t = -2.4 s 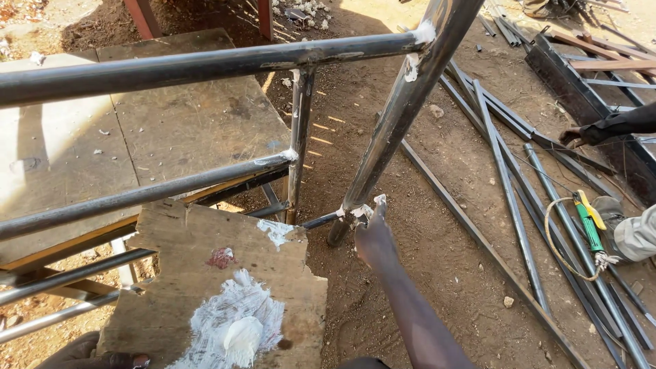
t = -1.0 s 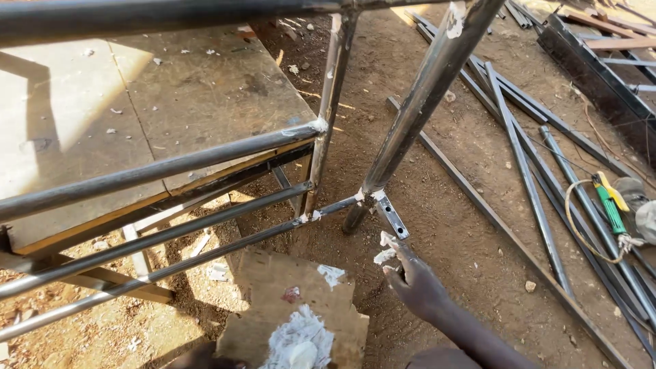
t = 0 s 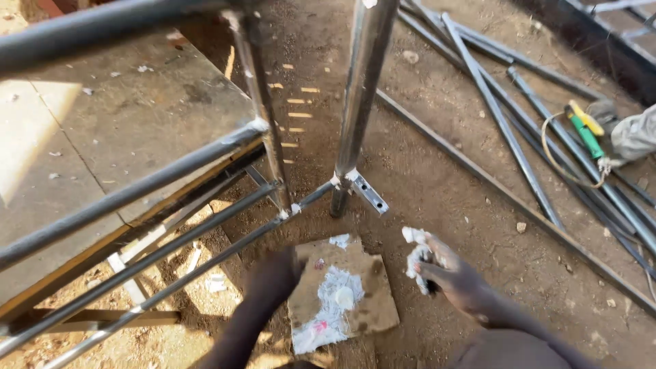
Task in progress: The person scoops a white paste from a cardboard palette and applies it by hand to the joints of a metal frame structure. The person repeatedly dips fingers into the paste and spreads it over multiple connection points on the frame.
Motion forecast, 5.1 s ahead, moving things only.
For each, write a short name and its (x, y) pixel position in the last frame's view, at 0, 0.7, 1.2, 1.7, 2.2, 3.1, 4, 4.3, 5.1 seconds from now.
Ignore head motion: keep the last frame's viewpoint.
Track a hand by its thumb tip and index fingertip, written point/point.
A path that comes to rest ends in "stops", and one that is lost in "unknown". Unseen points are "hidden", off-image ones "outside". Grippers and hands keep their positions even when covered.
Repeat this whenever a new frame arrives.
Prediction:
cardboard palette with white paste: (338, 292) (333, 283) (333, 283) (333, 283) (333, 283) (333, 283) (333, 283) (331, 298) (363, 294)
left hand: (309, 258)/(295, 252) (312, 225)/(308, 203) (300, 221)/(297, 206) (306, 221)/(301, 206) (307, 219)/(302, 205) (306, 217)/(306, 201) (303, 279)/(304, 274) (289, 323)/(284, 325) (345, 287)/(335, 278)
right hand: (415, 265)/(406, 236) (390, 215)/(373, 208) (359, 203)/(347, 206) (362, 181)/(344, 193) (365, 204)/(356, 194) (377, 204)/(354, 187) (385, 309)/(395, 288) (385, 306)/(401, 283) (422, 272)/(433, 262)

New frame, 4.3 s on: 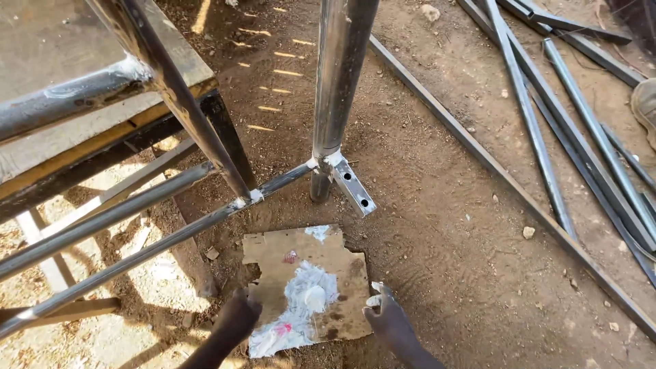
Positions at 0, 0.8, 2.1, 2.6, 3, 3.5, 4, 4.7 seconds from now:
cardboard palette with white paste: (305, 289) (339, 295) (393, 246) (363, 268) (365, 257) (368, 251) stops
left hand: (254, 314)/(247, 317) (317, 291)/(308, 275) (374, 253)/(357, 240) (339, 276)/(326, 276) (324, 268)/(311, 250) (328, 248)/(331, 252) (339, 228)/(330, 234) (331, 220)/(336, 226)
right hand: (363, 310)/(385, 284) (410, 278)/(425, 266) (420, 345)/(414, 321) (418, 303)/(424, 275) (379, 264)/(378, 212) (356, 230)/(352, 214) (359, 179)/(358, 180) (351, 201)/(366, 185)

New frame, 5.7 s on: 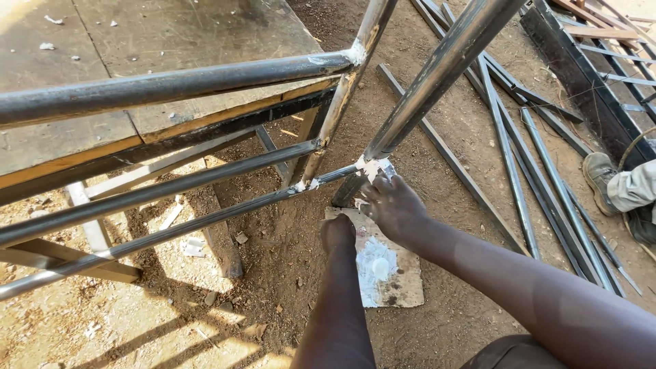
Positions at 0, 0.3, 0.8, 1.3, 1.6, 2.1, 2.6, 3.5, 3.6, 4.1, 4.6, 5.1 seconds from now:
cardboard palette with white paste: (373, 259) (373, 259) (374, 260) (372, 262) (372, 261) (375, 260) (375, 263) (362, 264) (365, 262) (385, 283) (268, 363) outside
left hand: (346, 225)/(344, 231) (344, 225)/(343, 232) (335, 222)/(336, 231) (332, 221)/(333, 229) (336, 223)/(336, 229) (331, 234)/(327, 233) (329, 226)/(329, 234) (326, 266)/(319, 270) (330, 264)/(318, 267) (371, 295)/(369, 303) outside outside
right hand: (389, 213)/(390, 205) (390, 202)/(395, 186) (379, 199)/(386, 193) (388, 208)/(397, 193) (388, 194)/(388, 191) (378, 230)/(364, 215) (390, 210)/(391, 179) (392, 279)/(400, 264) (389, 288)/(396, 273) (426, 277)/(428, 266) (402, 336)/(388, 313) outside

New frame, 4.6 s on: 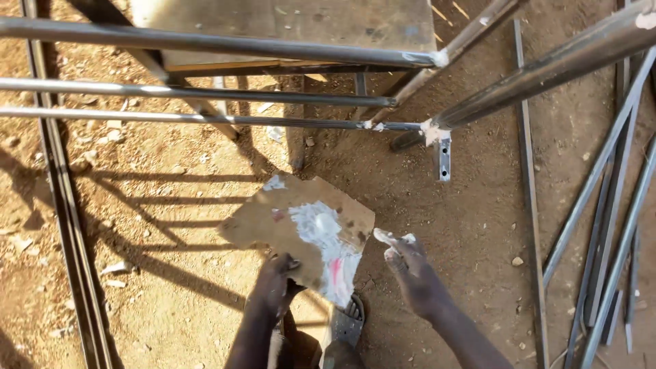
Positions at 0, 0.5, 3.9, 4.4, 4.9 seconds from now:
cardboard palette with white paste: (305, 231) (164, 260) hidden hidden hidden
left hand: (298, 276)/(299, 271) (156, 335)/(166, 316) unknown
right hand: (391, 254)/(392, 241) (272, 285)/(260, 263) unknown

